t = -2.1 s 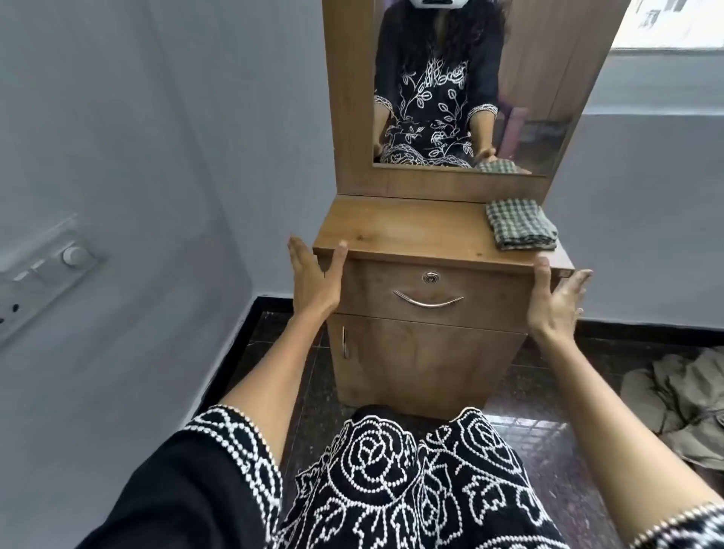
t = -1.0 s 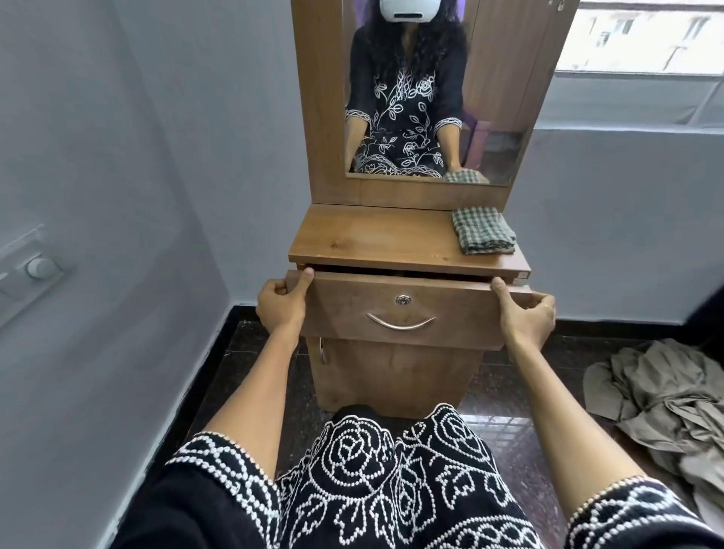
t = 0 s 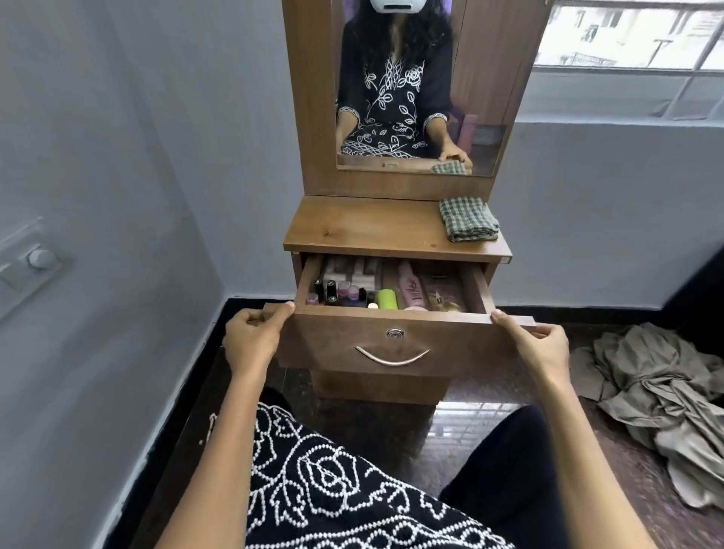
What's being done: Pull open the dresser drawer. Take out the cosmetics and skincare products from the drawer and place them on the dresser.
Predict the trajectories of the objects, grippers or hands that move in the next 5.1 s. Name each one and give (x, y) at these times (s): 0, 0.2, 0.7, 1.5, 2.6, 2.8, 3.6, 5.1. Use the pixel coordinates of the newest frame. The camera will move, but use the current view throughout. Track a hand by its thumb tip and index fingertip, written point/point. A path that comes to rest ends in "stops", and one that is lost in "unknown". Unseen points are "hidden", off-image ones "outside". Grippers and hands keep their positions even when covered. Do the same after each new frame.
wooden drawer with metal handle: (394, 337) (394, 350) (395, 373) (396, 398) stops
clear plastic cosmetics case: (351, 273) (351, 273) (351, 273) (351, 273) (351, 273) (351, 273) (353, 303) (360, 294)
left hand: (289, 300)/(274, 317) (286, 313)/(270, 329) (293, 346)/(262, 357) (285, 378)/(259, 389) (292, 304)/(280, 300) (337, 257)/(331, 253) (354, 291)/(332, 292) (361, 307)/(333, 280)
right hand: (491, 309)/(514, 329) (497, 325)/(528, 336) (509, 356)/(539, 360) (522, 387)/(541, 385) (459, 297)/(469, 287) (386, 268)/(391, 265) (365, 303)/(377, 303) (387, 309)/(391, 306)

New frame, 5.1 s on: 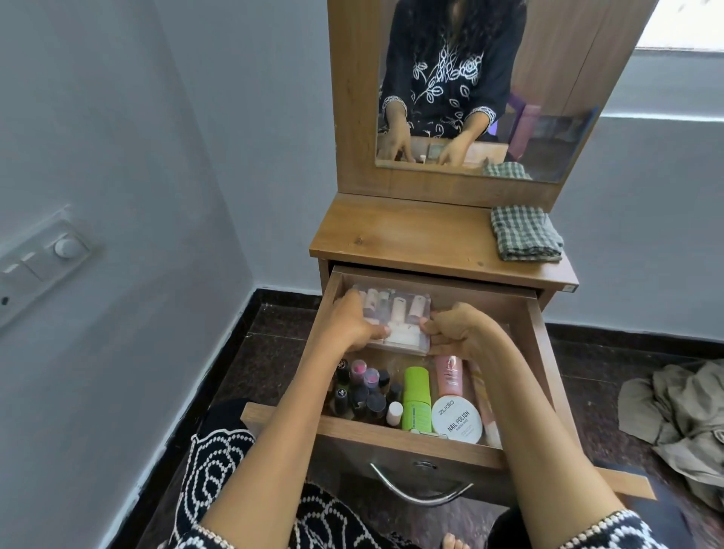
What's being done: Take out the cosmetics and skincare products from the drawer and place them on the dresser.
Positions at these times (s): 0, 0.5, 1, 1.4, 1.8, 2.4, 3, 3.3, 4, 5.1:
clear plastic cosmetics case: (390, 317) (377, 317) (349, 245) (348, 228) (354, 218) (356, 209) (355, 207) (349, 221) stops
orange nail polish with black cap: (327, 372) (327, 372) (327, 372) (327, 372) (327, 372) (327, 372) (327, 372) (327, 372) (323, 368) (323, 320)
green nail polish with black cap: (343, 370) (343, 370) (343, 370) (343, 370) (343, 370) (343, 370) (343, 370) (343, 370) (342, 374) (335, 333)
left hand: (391, 330)/(361, 293) (370, 350)/(333, 269) (346, 276)/(305, 214) (332, 246)/(305, 204) (332, 229)/(313, 212) (332, 215)/(321, 211) (330, 216)/(322, 210) (338, 225)/(324, 209) (332, 370)/(335, 335) (325, 284)/(338, 269)
right hand: (419, 332)/(424, 327) (416, 312)/(423, 306) (377, 271)/(388, 241) (376, 248)/(387, 231) (381, 235)/(396, 231) (393, 222)/(401, 219) (394, 224)/(400, 219) (402, 227)/(409, 218) (336, 379)/(340, 355) (334, 301)/(333, 287)

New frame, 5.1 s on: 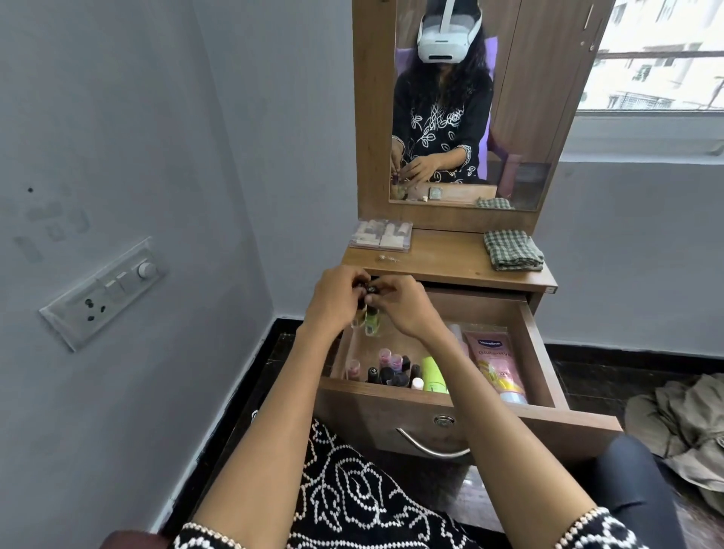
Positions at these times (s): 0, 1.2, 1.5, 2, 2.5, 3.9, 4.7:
orange nail polish with black cap: (359, 310) (347, 231) stops
green nail polish with black cap: (371, 314) (357, 233) stops
red lip balm with pink cap: (385, 358) (385, 358) (385, 358) (385, 358) (385, 358) (383, 358) (366, 301)
blue lip balm with purple cap: (396, 363) (396, 363) (396, 363) (396, 363) (396, 363) (394, 360) (380, 307)
left hand: (360, 284)/(368, 273) (347, 236)/(345, 217) (348, 240)/(349, 230) (344, 234)/(329, 221) (368, 215)/(360, 199) (387, 349)/(389, 343) (366, 284)/(366, 272)
right hand: (366, 297)/(364, 288) (363, 243)/(364, 220) (365, 245)/(360, 229) (368, 237)/(375, 220) (372, 220)/(380, 206) (393, 365)/(390, 352) (383, 290)/(375, 280)

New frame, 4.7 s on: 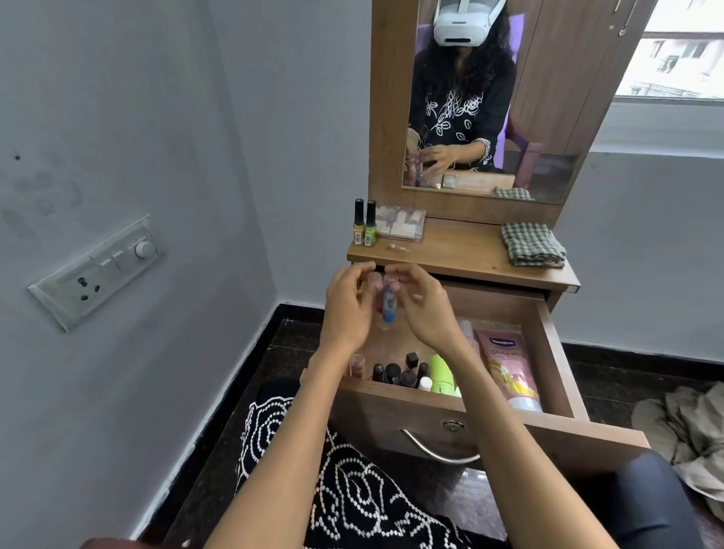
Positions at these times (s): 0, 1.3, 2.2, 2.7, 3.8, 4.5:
red lip balm with pink cap: (374, 293) (355, 230) stops
blue lip balm with purple cap: (389, 300) (366, 236) stops
left hand: (376, 275)/(376, 261) (356, 229)/(355, 217) (354, 248)/(339, 231) (411, 344)/(396, 313) (395, 371)/(396, 358) (397, 354)/(393, 341)
right hand: (393, 282)/(385, 271) (370, 242)/(370, 209) (391, 249)/(395, 224) (400, 341)/(400, 316) (398, 379)/(397, 366) (395, 356)/(403, 343)

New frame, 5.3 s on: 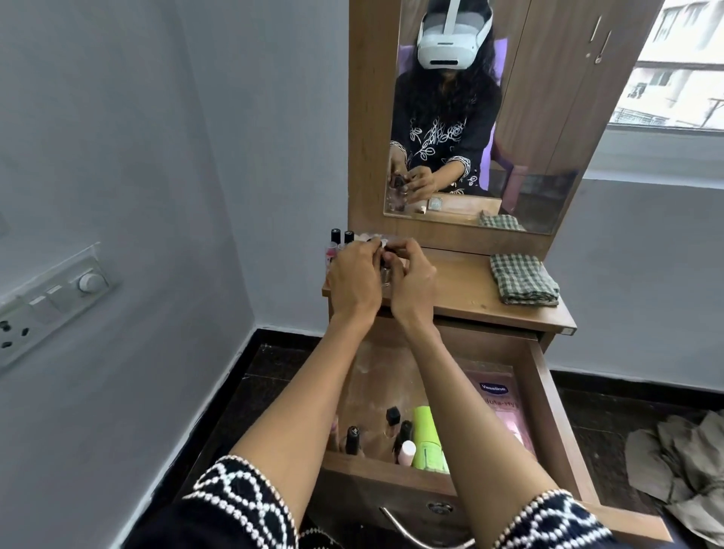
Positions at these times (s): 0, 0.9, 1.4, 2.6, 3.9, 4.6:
nail polish with square black cap: (393, 421) (393, 421) (393, 421) (393, 424) (377, 314) (361, 269)
dark maroon nail polish: (404, 436) (404, 436) (404, 436) (407, 427) (401, 315) (371, 272)
left hand: (373, 241)/(378, 241) (373, 253)/(372, 243) (376, 258)/(367, 238) (399, 416)/(399, 393) (378, 294)/(371, 285) (358, 268)/(352, 270)
right hand: (393, 252)/(383, 249) (378, 257)/(372, 243) (381, 254)/(382, 239) (409, 424)/(402, 405) (407, 302)/(399, 295) (384, 268)/(373, 248)

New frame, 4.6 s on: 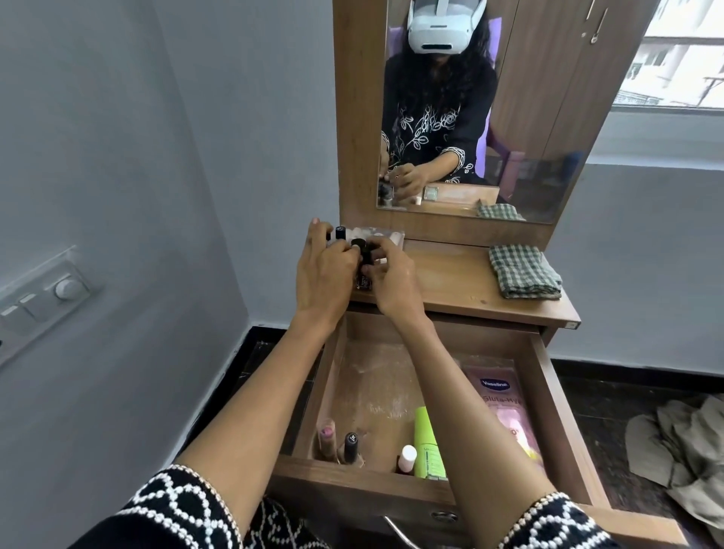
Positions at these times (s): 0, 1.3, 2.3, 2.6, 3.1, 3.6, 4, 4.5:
lip gloss tube with pink top: (327, 439) hidden (342, 428) (343, 408) (379, 273) (384, 268) (387, 265) (387, 261)
clear nail polish with black cap: (351, 449) hidden (357, 423) (366, 399) (410, 270) (395, 259) stops
left hand: (351, 266)/(344, 269) (406, 381)/(395, 434) (326, 414)/(332, 403) (339, 381)/(343, 376) (374, 252)/(384, 241) (373, 246)/(392, 239) (378, 246)/(393, 226) (377, 240)/(389, 217)
right hand: (378, 265)/(366, 243) (395, 413)/(389, 406) (344, 435)/(349, 419) (358, 394)/(358, 391) (404, 257)/(410, 253) (392, 245)/(393, 241) (398, 256)/(391, 243) (415, 268)/(412, 247)

